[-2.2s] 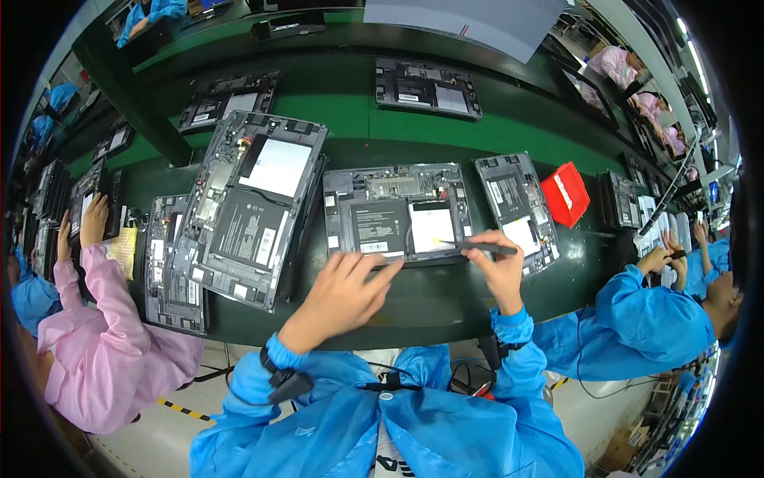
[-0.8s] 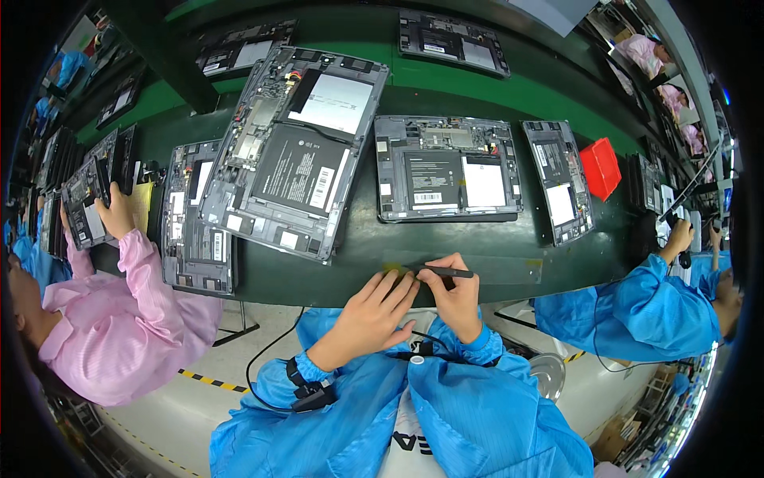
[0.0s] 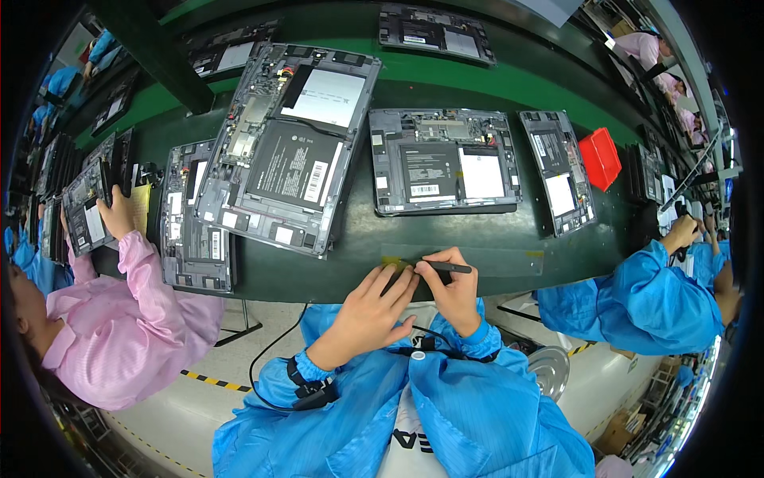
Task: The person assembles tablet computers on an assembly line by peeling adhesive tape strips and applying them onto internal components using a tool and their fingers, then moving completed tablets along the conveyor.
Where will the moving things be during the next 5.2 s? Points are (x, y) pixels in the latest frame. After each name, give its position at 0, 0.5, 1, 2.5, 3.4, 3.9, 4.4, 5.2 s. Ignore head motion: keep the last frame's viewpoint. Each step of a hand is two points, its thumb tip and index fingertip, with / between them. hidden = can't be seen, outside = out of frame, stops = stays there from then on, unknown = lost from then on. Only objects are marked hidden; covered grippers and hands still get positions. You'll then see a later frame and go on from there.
black tweezers: (442, 265) (549, 202) (551, 211) (555, 106) (585, 70) (559, 45) (518, 14) (573, 175)
open-backed tablet: (444, 160) (444, 160) (444, 160) (444, 160) (529, 43) (554, 29) stops
open-backed tablet: (436, 33) (436, 33) (436, 33) (436, 33) (436, 33) (366, 28) (449, 5) (445, 168)
yellow tape strip: (401, 264) (465, 237) (523, 211) hidden hidden hidden hidden hidden
left hand: (411, 318)/(414, 279) (411, 313)/(417, 277) (450, 255)/(458, 236) (509, 181)/(521, 156) (439, 269)/(454, 244) (131, 230)/(124, 198) (369, 301)/(373, 265) (460, 214)/(477, 189)
right hand: (421, 264)/(426, 262) (535, 195)/(536, 189) (547, 207)/(543, 203) (549, 109)/(547, 104) (583, 76)/(585, 80) (420, 34)/(440, 40) (494, 10)/(509, 13) (563, 163)/(557, 155)

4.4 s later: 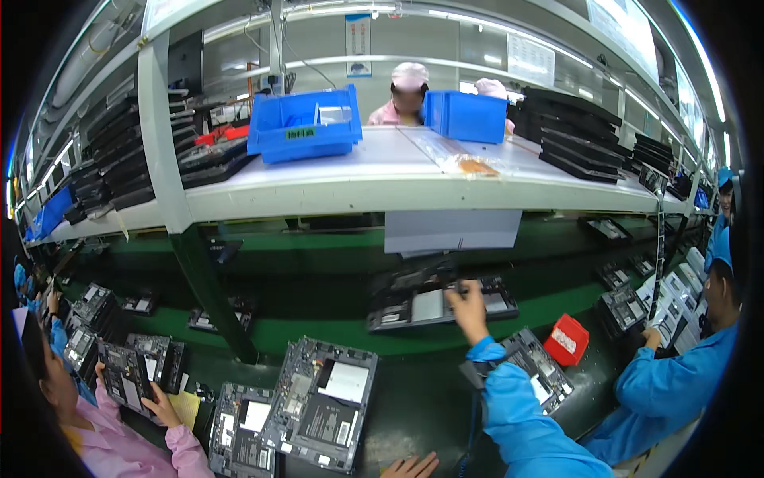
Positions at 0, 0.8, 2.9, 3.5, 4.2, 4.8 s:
black tweezers: (460, 288) (512, 389) (453, 388) stops
open-backed tablet: (414, 296) (429, 410) stops
left hand: outside/(378, 473) (432, 440)/(440, 424) (433, 414)/(442, 399) (433, 412)/(441, 400) (427, 421)/(436, 405) (429, 417)/(438, 403)
right hand: (442, 294)/(454, 288) (502, 386)/(499, 382) (457, 392)/(459, 385) (459, 390)/(463, 383) (448, 391)/(456, 392) (449, 387)/(456, 390)

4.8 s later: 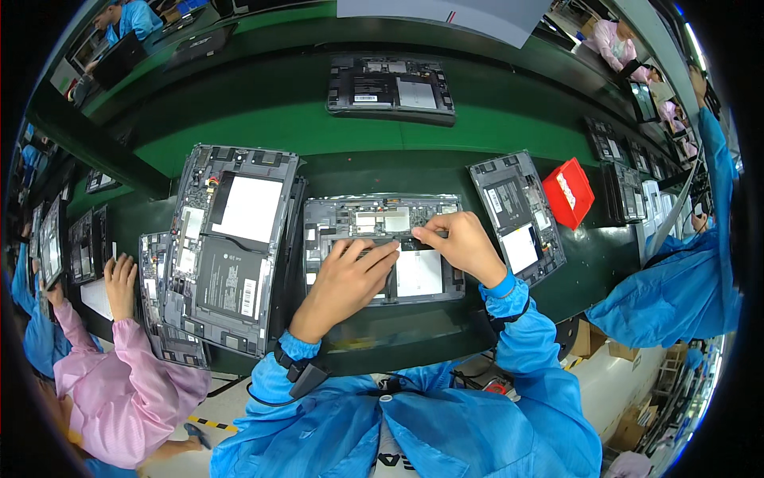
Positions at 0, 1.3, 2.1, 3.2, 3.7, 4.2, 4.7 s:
black tweezers: (415, 234) hidden (411, 380) (457, 296) (437, 284) (433, 359) (392, 365)
yellow tape strip: hidden hidden hidden (414, 285) (396, 275) (393, 282) (393, 282)
left hand: (380, 276)/(396, 255) (387, 281)/(402, 259) (361, 398)/(356, 386) (380, 333)/(392, 302) (386, 323)/(396, 291) (377, 402)/(388, 388) (343, 372)/(352, 356)
right hand: (416, 231)/(426, 234) (424, 255)/(411, 238) (383, 385)/(389, 377) (438, 301)/(442, 290) (419, 293)/(423, 280) (415, 356)/(415, 352) (374, 364)/(378, 357)

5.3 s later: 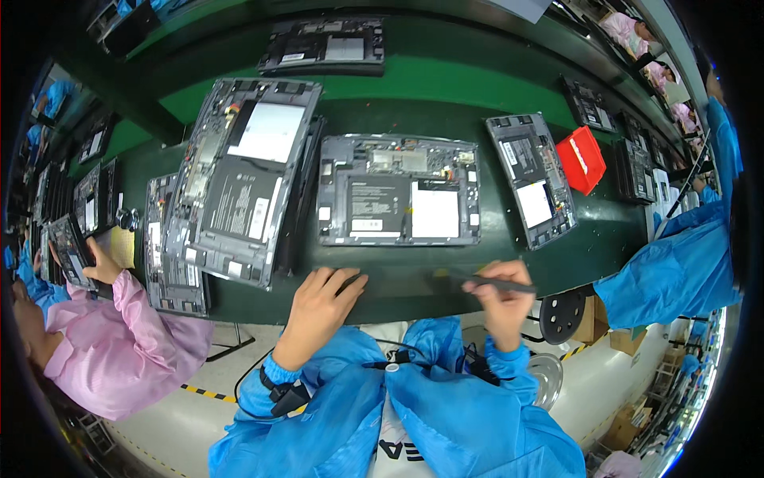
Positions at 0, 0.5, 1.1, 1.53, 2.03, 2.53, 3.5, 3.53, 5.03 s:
black tweezers: (492, 282) (528, 157) (482, 115) (479, 114) (506, 145) (533, 180) (286, 66) (284, 66) hidden
open-backed tablet: (399, 190) (399, 190) (399, 190) (399, 190) (409, 179) (430, 174) (372, 30) stops
stack of open-backed tablets: (246, 177) (246, 177) (246, 177) (246, 177) (246, 177) (246, 177) (244, 179) (247, 181) (279, 173)
yellow tape strip: (441, 272) (482, 156) (469, 159) (469, 156) hidden hidden hidden hidden hidden
left hand: (359, 291)/(366, 278) (446, 185)/(448, 154) (450, 192)/(469, 173) (460, 189)/(473, 167) (473, 157)/(473, 136) (395, 247)/(401, 228) (225, 317)/(178, 296) (208, 307)/(165, 286) (218, 257)/(178, 240)
right hand: (470, 283)/(482, 270) (516, 156)/(514, 149) (475, 124)/(484, 105) (471, 125)/(479, 110) (504, 186)/(513, 192) (518, 186)/(522, 184) (272, 78)/(275, 71) (260, 87)/(263, 79) (342, 78)/(341, 89)

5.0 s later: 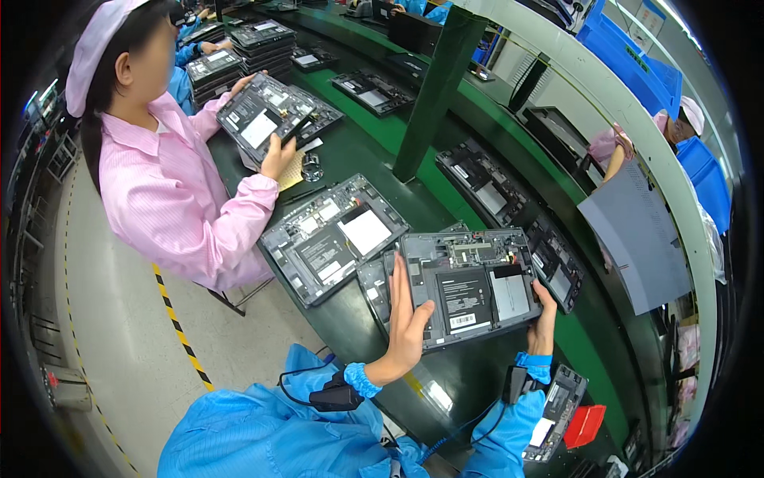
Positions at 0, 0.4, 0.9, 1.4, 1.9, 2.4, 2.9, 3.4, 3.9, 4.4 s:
black tweezers: hidden hidden hidden hidden (596, 410) (571, 358) (563, 341) (562, 338) (576, 345) (572, 349)
stack of open-backed tablets: (468, 287) (460, 282) (437, 272) (516, 323) (514, 338) stops
left hand: (431, 303)/(399, 256) (391, 298)/(361, 257) (366, 309)/(358, 277) (472, 279)/(473, 271) (540, 287)/(542, 283) (539, 357)/(554, 346) (537, 355)/(553, 341) stops
right hand: (539, 278)/(529, 279) (543, 266)/(521, 269) (515, 242)/(497, 247) (560, 371)/(549, 363) (606, 406)/(593, 394) (573, 367)/(581, 362) (564, 349)/(570, 344) (563, 347)/(570, 342) (578, 345)/(580, 349) (568, 339)/(564, 345)

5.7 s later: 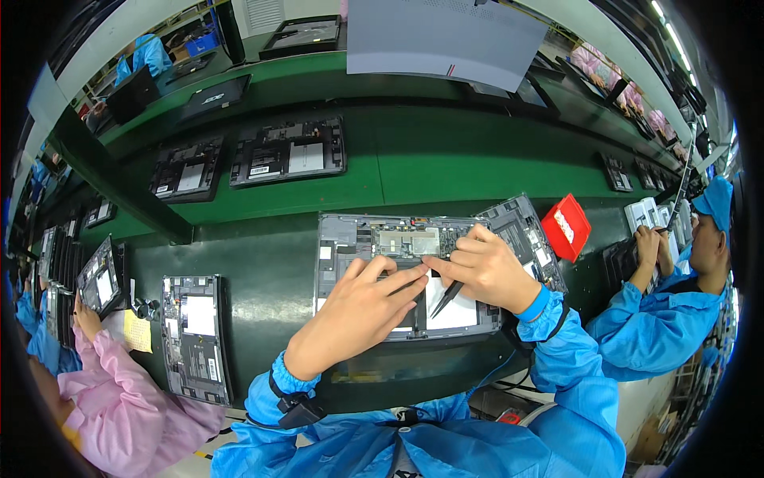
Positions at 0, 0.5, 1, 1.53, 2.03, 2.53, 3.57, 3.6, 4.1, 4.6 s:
black tweezers: (448, 298) (422, 351) (402, 388) (399, 405) (494, 317) (481, 308) (398, 392) (398, 392) (386, 412) (551, 309)
yellow tape strip: hidden hidden (358, 385) (355, 391) (441, 306) (428, 303) (419, 301) stops
yellow tape strip: hidden hidden hidden hidden hidden hidden (358, 385) (358, 385) (360, 392) (510, 317)
left hand: (407, 308)/(425, 281) (393, 415)/(395, 405) (366, 415)/(359, 394) (367, 419)/(360, 392) (399, 360)/(421, 328) (412, 355)/(425, 322) (347, 399)/(359, 385) (348, 398)/(359, 384) (354, 388)/(360, 380) (439, 371)/(451, 356)
right hand: (448, 279)/(428, 259) (431, 417)/(414, 393) (388, 390)/(393, 386) (386, 406)/(389, 398) (479, 328)/(482, 311) (470, 316)/(472, 302) (382, 393)/(388, 388) (381, 393)/(387, 388) (376, 408)/(376, 405) (550, 311)/(557, 293)

